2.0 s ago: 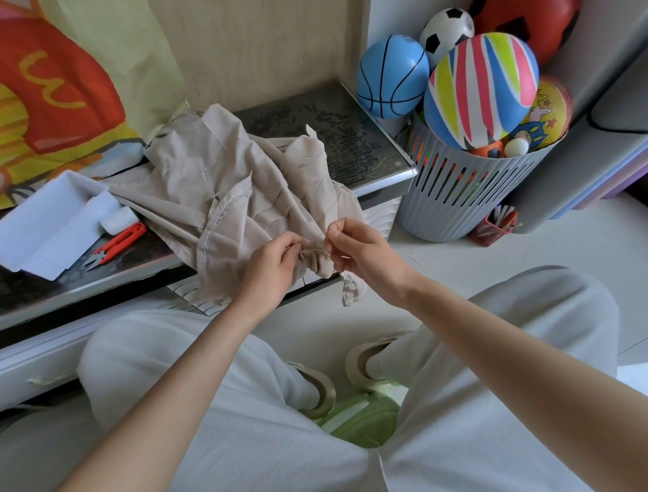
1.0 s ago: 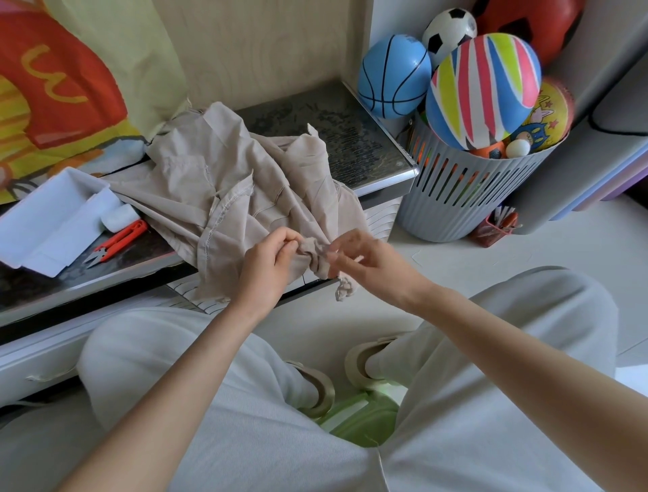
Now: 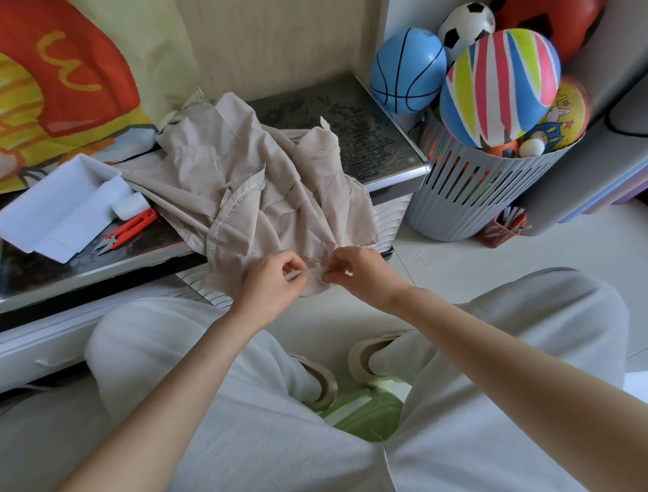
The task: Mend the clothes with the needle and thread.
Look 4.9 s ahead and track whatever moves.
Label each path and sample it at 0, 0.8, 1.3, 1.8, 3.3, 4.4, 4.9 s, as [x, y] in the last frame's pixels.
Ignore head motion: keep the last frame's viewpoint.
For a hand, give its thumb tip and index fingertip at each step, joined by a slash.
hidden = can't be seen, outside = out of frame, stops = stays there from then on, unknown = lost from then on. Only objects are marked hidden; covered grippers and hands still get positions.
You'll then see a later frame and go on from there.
sewing needle with thread: [321, 266] [350, 217] [387, 197] [350, 241] [359, 251] [322, 230] [345, 220]
left hand: [306, 274]/[307, 272] [318, 289]/[316, 293] [312, 297]/[308, 301] [314, 288]/[315, 290] [314, 288]/[317, 289] [295, 260]/[295, 266] [302, 271]/[303, 270]
right hand: [324, 276]/[326, 275] [351, 218]/[354, 227] [392, 194]/[394, 207] [364, 251]/[350, 242] [362, 254]/[363, 258] [326, 237]/[324, 250] [351, 225]/[345, 237]

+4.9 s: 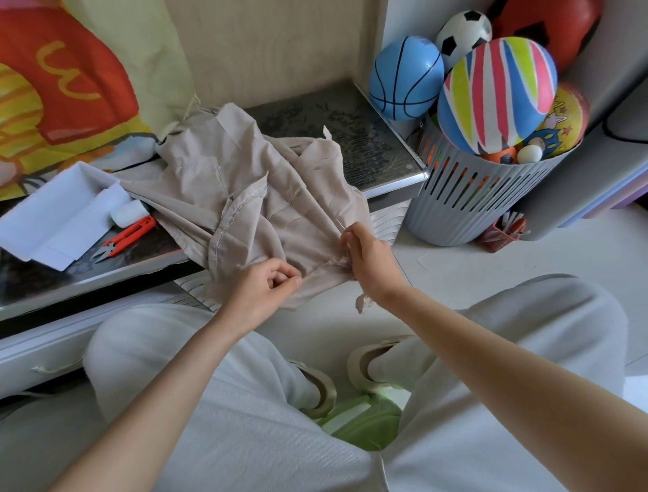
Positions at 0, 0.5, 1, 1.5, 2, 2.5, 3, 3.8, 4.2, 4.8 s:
beige garment: [261, 202] [262, 202] [264, 202] [263, 203] [263, 204] [263, 204] [263, 204] [263, 206] [260, 210] [266, 215]
sewing needle with thread: [342, 227] [343, 233] [345, 233] [338, 247] [320, 255] [318, 257] [317, 254] [378, 203] [387, 168] [488, 204]
left hand: [299, 278]/[300, 278] [307, 269]/[307, 275] [314, 256]/[312, 267] [316, 264]/[314, 272] [304, 253]/[303, 264] [302, 254]/[304, 264] [305, 250]/[307, 261] [311, 301]/[307, 306] [405, 265]/[396, 224] [347, 269]/[353, 282]
right hand: [349, 232]/[342, 244] [357, 228]/[346, 240] [359, 225]/[346, 238] [357, 242]/[340, 244] [342, 251]/[331, 258] [337, 255]/[326, 263] [335, 253]/[325, 263] [388, 202]/[378, 212] [396, 173]/[386, 185] [495, 200]/[482, 210]

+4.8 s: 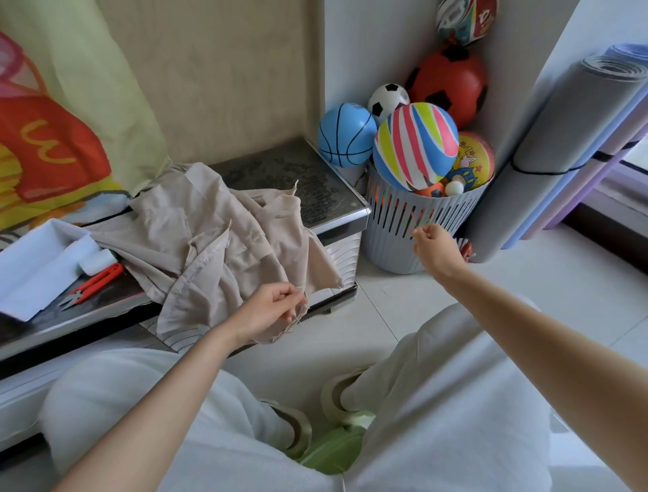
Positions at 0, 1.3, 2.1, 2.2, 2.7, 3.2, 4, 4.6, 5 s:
beige garment: [223, 252] [224, 247] [220, 242] stops
sewing needle with thread: [413, 229] [321, 222] [276, 276] [278, 273] [290, 262] [288, 274] [273, 286] [269, 275] [267, 274]
left hand: [299, 295]/[305, 305] [264, 341]/[266, 331] [283, 299]/[285, 301] [281, 292]/[282, 296] [281, 292]/[276, 301] [276, 291]/[274, 294] [264, 282]/[265, 286] [262, 277]/[266, 279] [259, 272]/[264, 276]
right hand: [417, 226]/[410, 235] [330, 229]/[321, 234] [286, 277]/[285, 283] [286, 281]/[284, 282] [296, 263]/[291, 271] [299, 272]/[290, 274] [287, 279]/[280, 289] [279, 277]/[273, 285] [286, 280]/[273, 280]

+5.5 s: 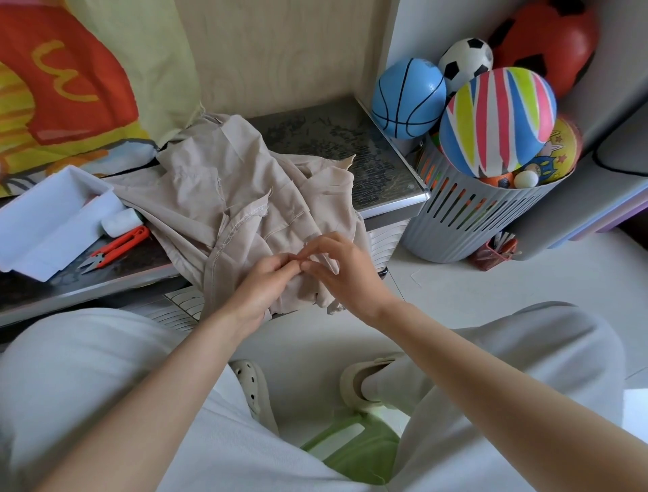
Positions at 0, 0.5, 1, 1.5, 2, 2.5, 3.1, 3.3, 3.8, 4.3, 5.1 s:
sewing needle with thread: [299, 259] [299, 260] [355, 226] [364, 276] [334, 257] [347, 294] [337, 269] [345, 295] [328, 269] [339, 254] [330, 252]
left hand: [304, 258]/[316, 261] [304, 263]/[317, 264] [295, 255]/[301, 263] [297, 256]/[301, 264] [304, 258]/[308, 266] [304, 257]/[306, 266] [308, 261]/[311, 269] [307, 259]/[309, 266] [312, 264]/[317, 271] [307, 264]/[309, 270] [321, 268]/[325, 276]
right hand: [304, 261]/[297, 258] [311, 263]/[299, 257] [348, 235]/[334, 249] [360, 284]/[356, 294] [319, 262]/[316, 278] [343, 304]/[340, 301] [329, 276]/[331, 288] [340, 303]/[340, 311] [321, 274]/[320, 279] [339, 257]/[341, 270] [338, 258]/[326, 269]

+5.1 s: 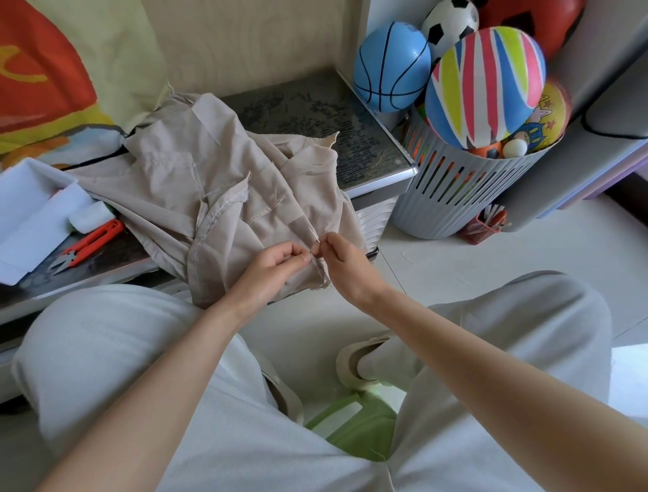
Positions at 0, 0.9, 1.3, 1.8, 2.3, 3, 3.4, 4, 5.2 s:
sewing needle with thread: [316, 235] [320, 236] [322, 244] [316, 260] [309, 259] [305, 256] [303, 250] [295, 245] [302, 243]
left hand: [308, 253]/[312, 261] [305, 256]/[302, 265] [300, 255]/[300, 261] [295, 253]/[298, 255] [294, 252]/[295, 254] [291, 252]/[295, 252] [298, 250]/[300, 249] [285, 243]/[285, 244] [303, 268]/[313, 267]
right hand: [325, 241]/[313, 253] [328, 241]/[320, 248] [348, 245]/[324, 246] [332, 263]/[324, 268] [323, 263]/[319, 270] [320, 260]/[315, 267] [310, 250]/[306, 257] [316, 262]/[303, 257] [309, 251]/[300, 266]

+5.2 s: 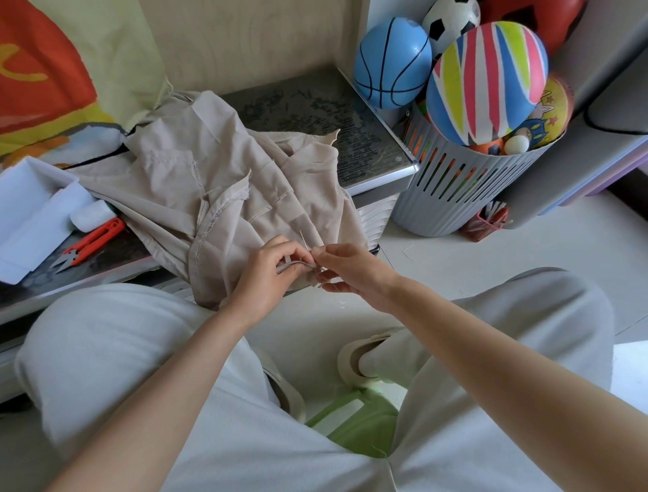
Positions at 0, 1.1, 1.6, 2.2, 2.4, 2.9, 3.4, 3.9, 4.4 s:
sewing needle with thread: [304, 240] [383, 243] [323, 255] [362, 246] [323, 246] [355, 245] [322, 252] [321, 247] [315, 237]
left hand: [305, 266]/[314, 265] [301, 262]/[307, 267] [307, 259]/[308, 263] [301, 256]/[303, 263] stops
right hand: [310, 249]/[302, 264] [384, 243]/[385, 250] [311, 263]/[320, 272] [358, 256]/[357, 255] [315, 260]/[311, 252] [350, 254]/[351, 261] [319, 258]/[315, 251] [320, 246]/[316, 258] [319, 246]/[309, 259]

